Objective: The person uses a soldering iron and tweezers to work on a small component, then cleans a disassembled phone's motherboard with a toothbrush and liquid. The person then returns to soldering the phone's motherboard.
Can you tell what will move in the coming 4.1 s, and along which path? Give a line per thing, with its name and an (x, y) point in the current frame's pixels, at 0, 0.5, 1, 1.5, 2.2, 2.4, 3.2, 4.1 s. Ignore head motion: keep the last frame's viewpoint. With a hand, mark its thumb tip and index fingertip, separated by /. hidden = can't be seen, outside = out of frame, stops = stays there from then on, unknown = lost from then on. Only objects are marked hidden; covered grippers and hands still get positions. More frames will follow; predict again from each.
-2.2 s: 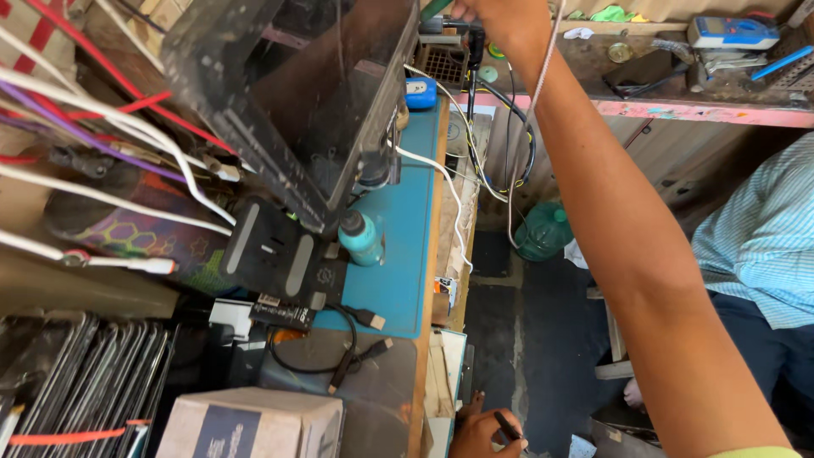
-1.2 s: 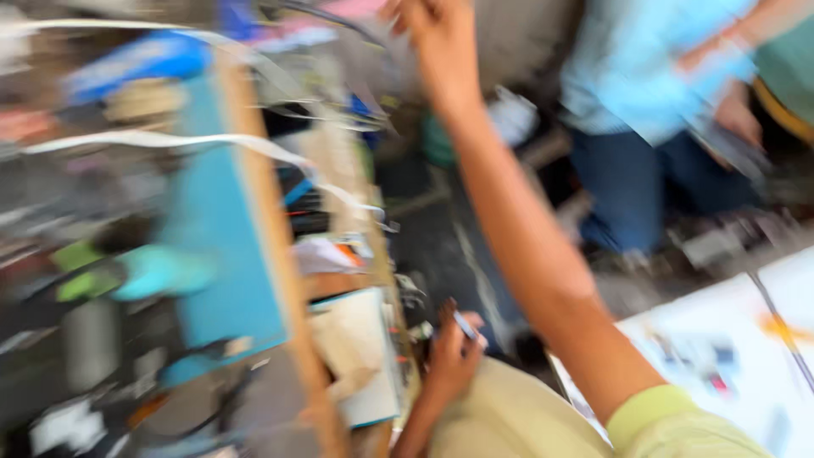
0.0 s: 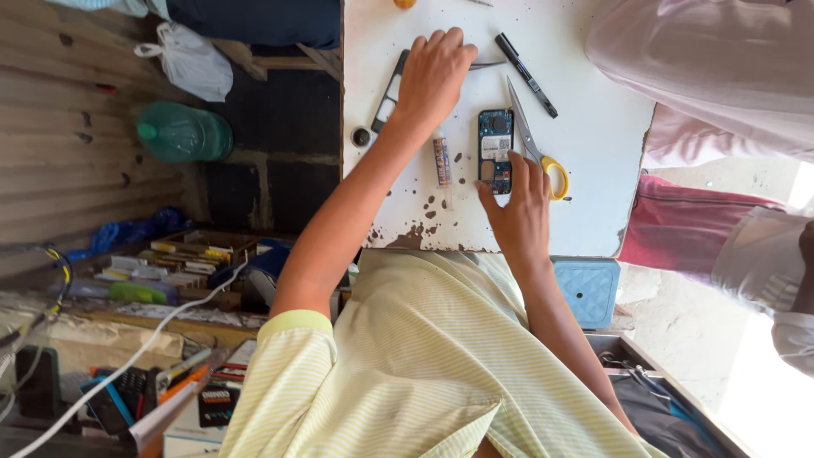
disassembled phone with blue motherboard: (495, 150) (469, 153) (342, 129) (344, 132) (388, 150) stops
yellow squeeze bottle with black nozzle: (404, 3) (404, 3) outside (524, 165) (526, 272) (524, 273) (517, 264) (511, 264)
metal tweezers: (485, 65) (446, 60) stops
left hand: (457, 49)/(477, 46) (440, 150)/(444, 130) (261, 111)/(333, 78) (262, 110)/(334, 80) (316, 125)/(394, 113) (318, 124)/(396, 112) (324, 121)/(399, 110) (325, 122)/(399, 106)
right hand: (481, 187)/(513, 156) (452, 191)/(493, 141) outside (494, 169)/(538, 143) (486, 279)/(538, 253) (485, 276)/(537, 254) (482, 270)/(532, 248) (481, 270)/(528, 247)

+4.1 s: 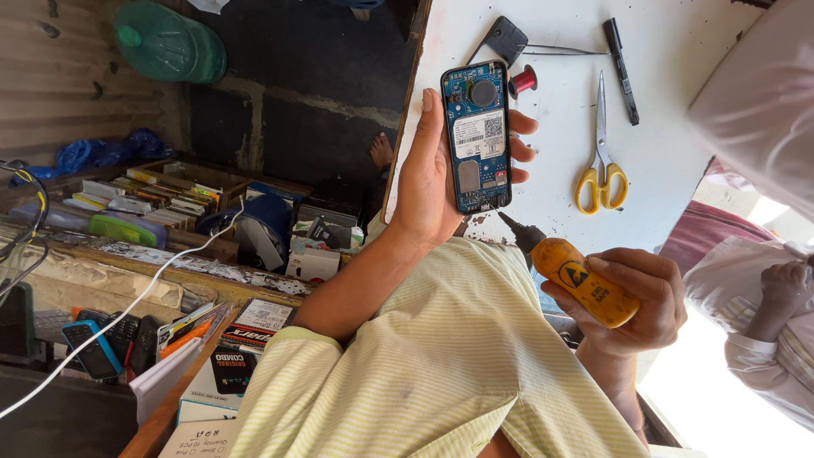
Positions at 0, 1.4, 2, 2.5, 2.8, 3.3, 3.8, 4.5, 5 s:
disassembled phone with blue motherboard: (477, 137) (340, 149) (93, 49) (43, 55) (35, 52) (77, 18) (266, 68) (300, 60) (305, 55)
yellow squeeze bottle with black nozzle: (576, 277) (582, 81) hidden hidden hidden (568, 88) stops
purple and green toothbrush: hidden hidden hidden hidden hidden hidden outside (26, 83) (18, 85)
left hand: (424, 99)/(508, 95) (266, 138)/(326, 90) (30, 58)/outside outside/(2, 8) outside outside (179, 48)/outside (222, 31)/outside (232, 15)/outside
right hand: (543, 277)/(603, 266) (558, 87)/(608, 47) outside outside unknown

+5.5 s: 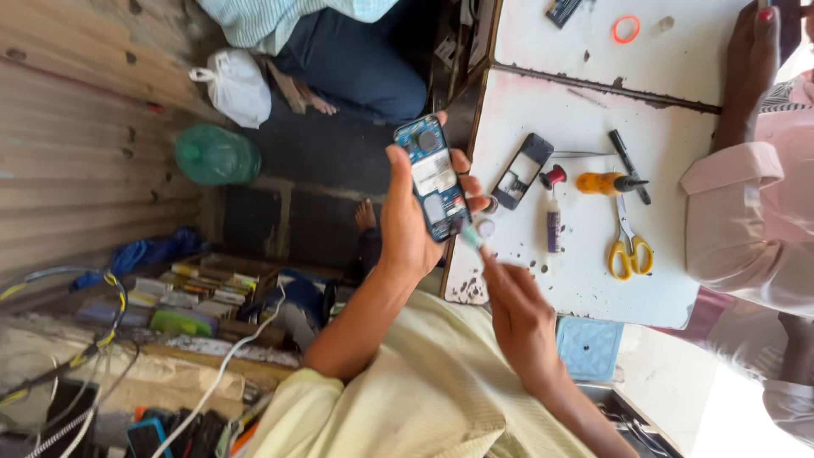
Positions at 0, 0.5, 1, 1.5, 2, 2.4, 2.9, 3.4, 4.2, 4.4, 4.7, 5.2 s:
disassembled phone with blue motherboard: (432, 177) (480, 192) (502, 200) (516, 205) (529, 213) (525, 212) (518, 209) (511, 208) (485, 193) (485, 193) (488, 189) (490, 185)
yellow squeeze bottle with black nozzle: (607, 183) (607, 183) (605, 183) (669, 302) (634, 292) (634, 290) (641, 291) (636, 285) (666, 183) (620, 179) (613, 180) (613, 180)
purple and green toothbrush: (477, 243) (619, 244) (620, 224) (620, 224) (620, 224) (620, 224) (620, 224) (620, 224) (620, 224) (620, 224) (620, 224) (540, 259)
left hand: (384, 151)/(435, 111) (430, 165)/(493, 133) (456, 168)/(519, 139) (481, 175)/(538, 161) (498, 176)/(558, 183) (495, 177)/(553, 182) (489, 175)/(542, 172) (482, 172)/(532, 165) (452, 155)/(502, 141) (452, 158)/(501, 144) (452, 156)/(502, 138) (455, 156)/(502, 132)
right hand: (492, 279)/(483, 246) (598, 277)/(606, 249) (585, 193)/(630, 175) (639, 324)/(695, 287) (604, 322)/(647, 280) (604, 317)/(647, 277) (607, 317)/(652, 279) (605, 313)/(644, 280) (613, 188)/(663, 172) (580, 188)/(616, 169) (581, 268)/(599, 255) (535, 323)/(541, 294)

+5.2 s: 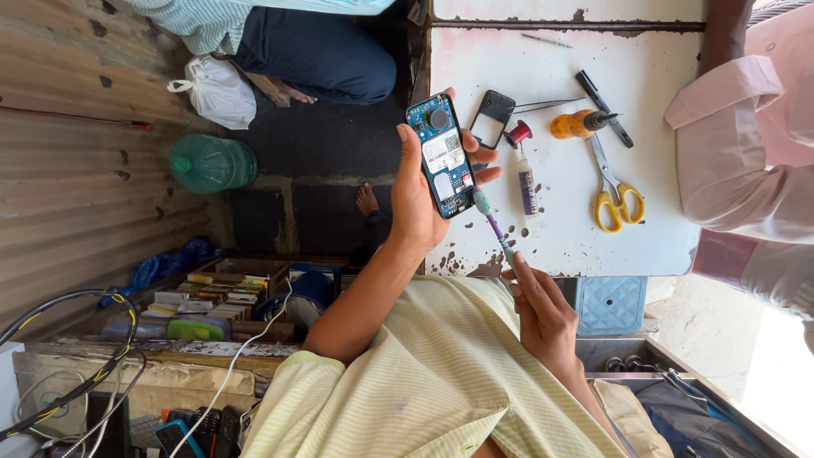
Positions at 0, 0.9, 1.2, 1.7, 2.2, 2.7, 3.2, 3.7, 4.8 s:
disassembled phone with blue motherboard: (443, 155) (437, 142) (435, 149) (435, 140) (440, 142) (448, 143) (448, 145) (433, 142) (438, 140)
purple and green toothbrush: (495, 229) (484, 237) (492, 205) (482, 220) (491, 223) (495, 215) stops
left hand: (396, 131)/(449, 95) (394, 124)/(455, 101) (391, 158)/(417, 93) (397, 146)/(420, 88) (398, 131)/(435, 88) (404, 122)/(448, 85) (411, 118)/(456, 95) (390, 131)/(448, 117) (399, 120)/(444, 100)
right hand: (522, 291)/(522, 261) (509, 284)/(501, 249) (504, 282)/(502, 248) (501, 279)/(500, 244) (505, 274)/(506, 238) (510, 276)/(508, 241) (509, 277)/(506, 246) (496, 282)/(498, 247) (503, 273)/(505, 234)

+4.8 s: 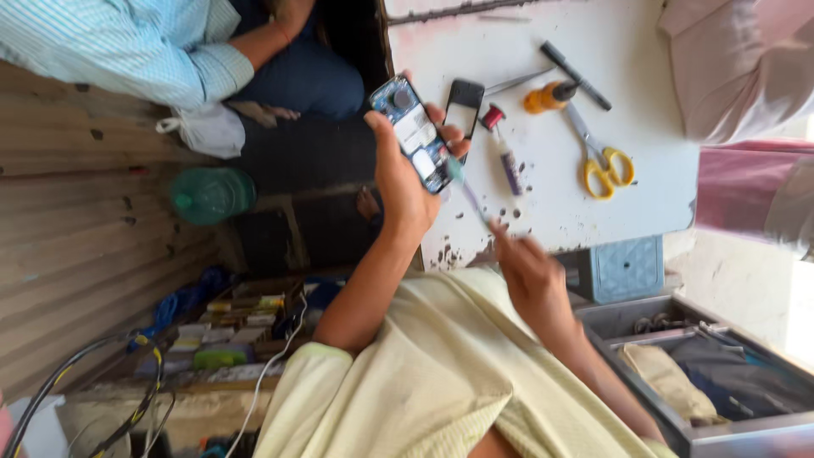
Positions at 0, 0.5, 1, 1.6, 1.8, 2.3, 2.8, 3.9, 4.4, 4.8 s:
disassembled phone with blue motherboard: (415, 134) (423, 138) (430, 167) (437, 174) (437, 174) (433, 171) (443, 170) (452, 170) (451, 169) (445, 166)
yellow squeeze bottle with black nozzle: (548, 97) (548, 97) (548, 97) (548, 97) (548, 97) (616, 182) (581, 285) (578, 287) (582, 283) (589, 255)
purple and green toothbrush: (472, 198) (477, 210) (589, 197) (549, 184) stops
left hand: (371, 121)/(414, 93) (384, 118)/(426, 85) (370, 147)/(439, 100) (371, 146)/(450, 104) (370, 147)/(449, 104) (365, 143)/(444, 103) (385, 147)/(460, 124) (393, 147)/(462, 114) (392, 145)/(460, 113) (388, 142)/(456, 108)
right hand: (502, 255)/(497, 216) (510, 258)/(500, 225) (592, 243)/(600, 213) (564, 165)/(603, 131) (547, 114)/(607, 65) (604, 189)/(660, 161) (552, 302)/(603, 279) (553, 305)/(601, 279) (558, 301)/(614, 270) (587, 284)/(634, 241)

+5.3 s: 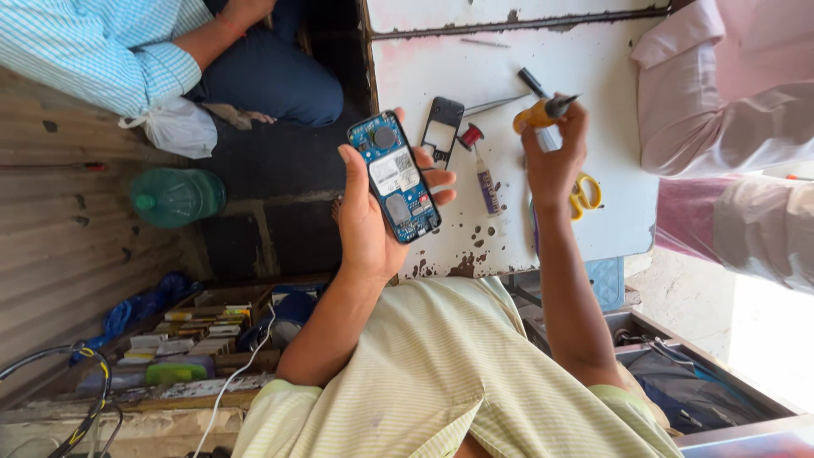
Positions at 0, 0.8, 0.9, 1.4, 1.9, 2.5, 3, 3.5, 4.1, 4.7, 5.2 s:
disassembled phone with blue motherboard: (394, 177) (407, 159) (410, 160) (401, 160) (398, 157) (393, 150) (403, 155) (409, 153) (397, 154) (400, 152) (404, 154)
purple and green toothbrush: (534, 226) (494, 249) (466, 238) (451, 240) (451, 234) (447, 234) (460, 231) (459, 222) (448, 226) (452, 207) (455, 225)
left hand: (338, 153)/(395, 113) (357, 141)/(408, 101) (366, 143)/(415, 105) (358, 143)/(402, 99) (344, 148)/(382, 95) (353, 144)/(388, 100) (357, 136)/(406, 112) (361, 134)/(411, 110) (353, 146)/(389, 106) (357, 142)/(391, 103) (364, 136)/(408, 104)
right hand: (524, 121)/(557, 96) (505, 281)/(510, 259) (488, 278)/(490, 255) (476, 276)/(469, 251) (466, 273)/(460, 244) (466, 267)/(455, 244) (479, 267)/(471, 243) (485, 263)/(476, 242) (464, 264)/(457, 236) (472, 262)/(466, 241) (476, 263)/(471, 247)

